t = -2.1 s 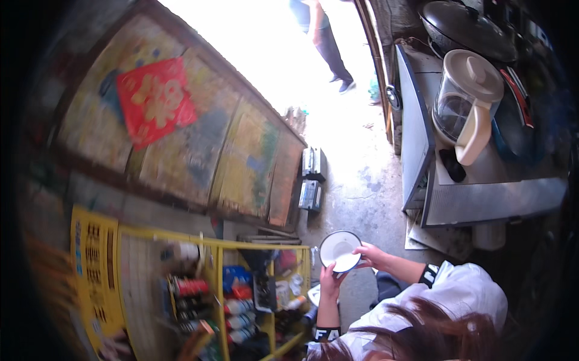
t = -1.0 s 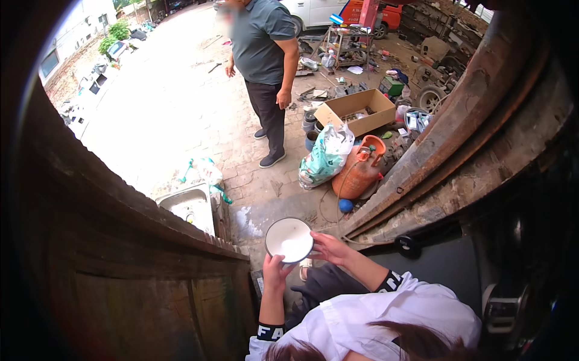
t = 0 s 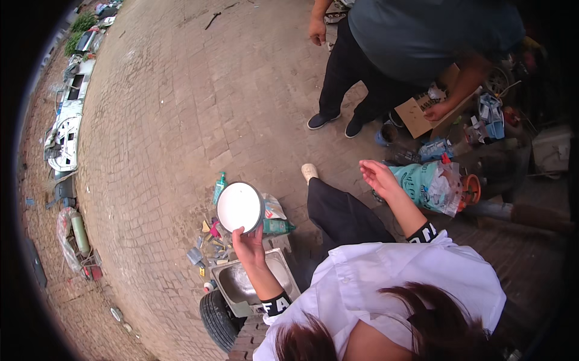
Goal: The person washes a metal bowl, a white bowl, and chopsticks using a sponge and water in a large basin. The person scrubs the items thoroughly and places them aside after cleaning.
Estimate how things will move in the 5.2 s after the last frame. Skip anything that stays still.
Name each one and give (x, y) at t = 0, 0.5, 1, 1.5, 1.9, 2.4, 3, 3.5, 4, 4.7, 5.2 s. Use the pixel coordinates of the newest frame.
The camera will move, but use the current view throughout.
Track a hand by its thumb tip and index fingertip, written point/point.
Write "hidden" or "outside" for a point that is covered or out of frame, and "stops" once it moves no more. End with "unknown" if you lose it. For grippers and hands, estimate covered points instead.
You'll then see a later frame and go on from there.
blue bowl with white interior: (241, 208) (176, 75) outside outside outside outside outside outside outside outside outside
left hand: (242, 226)/(238, 215) (172, 80)/(175, 84) outside outside outside outside outside outside outside outside outside
right hand: (366, 160)/(363, 160) (277, 10)/(276, 14) outside outside outside outside outside outside outside outside outside

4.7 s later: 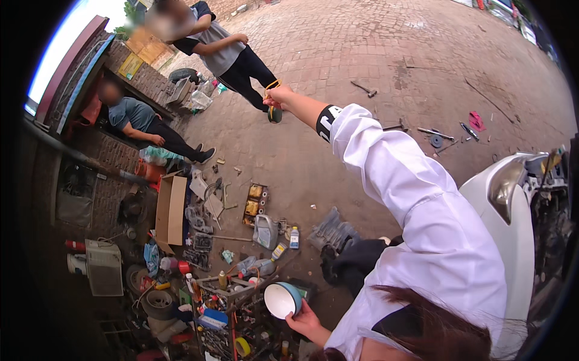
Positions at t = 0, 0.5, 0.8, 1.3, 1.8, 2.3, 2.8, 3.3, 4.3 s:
blue bowl with white interior: (282, 300) (253, 231) (223, 193) (213, 152) (210, 128) (208, 118) (198, 135) (177, 137) (164, 107)
small dark object with yellow strap: (274, 110) (279, 73) (272, 66) (285, 21) hidden hidden hidden hidden hidden
left hand: (288, 313)/(284, 302) (254, 242)/(255, 237) (224, 200)/(226, 199) (213, 157)/(215, 159) (209, 130)/(212, 133) (205, 121)/(210, 123) (196, 139)/(201, 140) (176, 136)/(179, 140) (160, 109)/(164, 111)
right hand: (268, 91)/(265, 97) (269, 52)/(266, 57) (260, 51)/(259, 57) (289, 59)/(288, 60) (307, 64)/(306, 65) (308, 66)/(308, 66) (292, 65)/(292, 67) (244, 74)/(243, 74) (185, 78)/(185, 78)

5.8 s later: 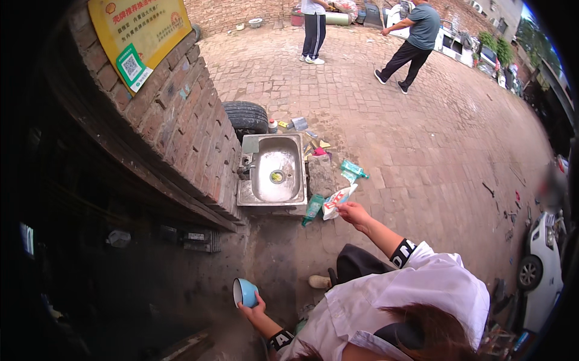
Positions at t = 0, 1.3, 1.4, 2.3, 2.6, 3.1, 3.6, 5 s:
blue bowl with white interior: (245, 293) (118, 291) (116, 290) (98, 319) (107, 334) outside outside outside
left hand: (238, 294)/(243, 290) (120, 289)/(123, 290) (117, 289)/(120, 290) (97, 317)/(100, 318) (104, 332)/(108, 332) (109, 358)/(111, 359) outside outside
right hand: (340, 205)/(339, 207) (120, 222)/(119, 224) (117, 221)/(116, 223) (75, 247)/(75, 249) (72, 271)/(71, 272) (89, 336)/(89, 335) outside outside

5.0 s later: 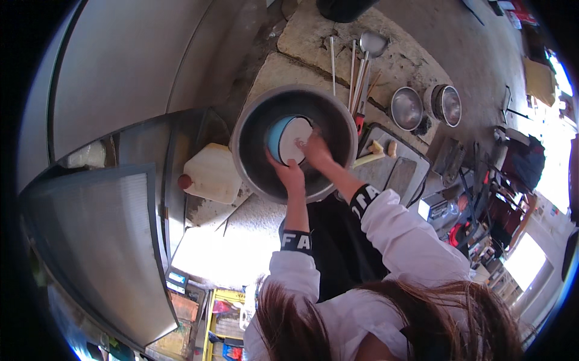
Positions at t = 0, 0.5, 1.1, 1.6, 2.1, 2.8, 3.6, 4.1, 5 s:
blue bowl with white interior: (290, 141) (293, 138) (292, 141) (289, 142) (288, 145) (296, 147) (291, 141) (298, 148) (309, 152)
left hand: (292, 159)/(269, 145) (296, 159)/(270, 146) (294, 161)/(270, 149) (297, 159)/(272, 150) (293, 162)/(270, 155) (296, 170)/(271, 160) (321, 168)/(315, 138) (314, 168)/(311, 155) (311, 173)/(311, 163)
right hand: (299, 144)/(312, 133) (302, 137)/(317, 125) (301, 138)/(315, 126) (301, 143)/(312, 129) (296, 139)/(310, 121) (311, 139)/(316, 128) (318, 133)/(316, 125) (311, 113)/(315, 119) (294, 118)/(293, 132)

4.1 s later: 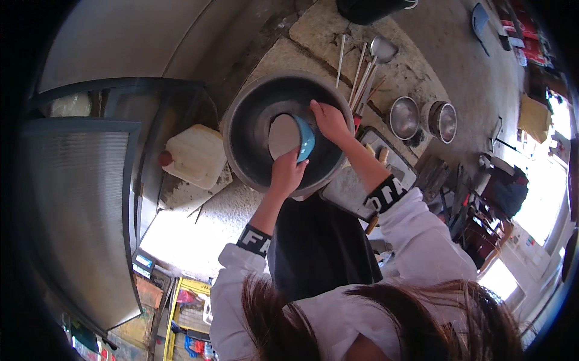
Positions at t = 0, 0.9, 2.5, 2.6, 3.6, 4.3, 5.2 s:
blue bowl with white interior: (291, 138) (302, 143) (287, 147) (288, 147) (300, 147) (286, 139) (279, 141)
left hand: (304, 161)/(304, 147) (302, 165)/(303, 155) (274, 164)/(284, 152) (269, 166)/(277, 155) (305, 169)/(303, 163) (296, 156)/(291, 148) (271, 153)/(269, 145)
right hand: (311, 105)/(313, 112) (292, 107)/(288, 121) (299, 125)/(298, 129) (298, 114)/(295, 124) (276, 115)/(280, 120) (313, 112)/(299, 114) (307, 117)/(296, 118)

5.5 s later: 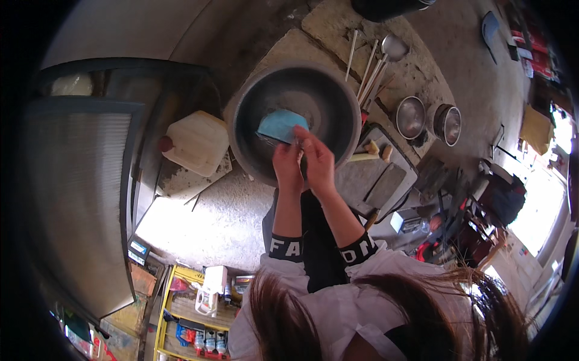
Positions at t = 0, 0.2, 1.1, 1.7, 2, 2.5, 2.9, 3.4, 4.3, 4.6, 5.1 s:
blue bowl with white interior: (282, 126) (295, 129) (298, 117) (285, 120) (286, 120) (296, 141) (336, 143) (458, 129) (452, 127) stops
small metal bowl: (410, 117) (410, 117) (410, 117) (410, 117) (410, 117) (410, 117) (410, 117) (403, 113) (357, 192) (251, 243) (251, 250)
left hand: (296, 141)/(297, 135) (312, 156)/(309, 142) (288, 133)/(273, 120) (282, 137)/(263, 116) (278, 142)/(262, 118) (281, 153)/(270, 130) (297, 160)/(296, 140) (384, 114)/(378, 108) (330, 192)/(323, 181) (256, 255)/(254, 253) (253, 261)/(251, 254)
right hand: (305, 141)/(300, 130) (303, 138)/(318, 113) (299, 122)/(323, 112) (296, 124)/(311, 120) (301, 122)/(313, 109) (317, 139)/(324, 117) (358, 143)/(355, 139) (456, 137)/(446, 148) (446, 147)/(451, 151) (403, 153)/(413, 146) (346, 164)/(349, 153)

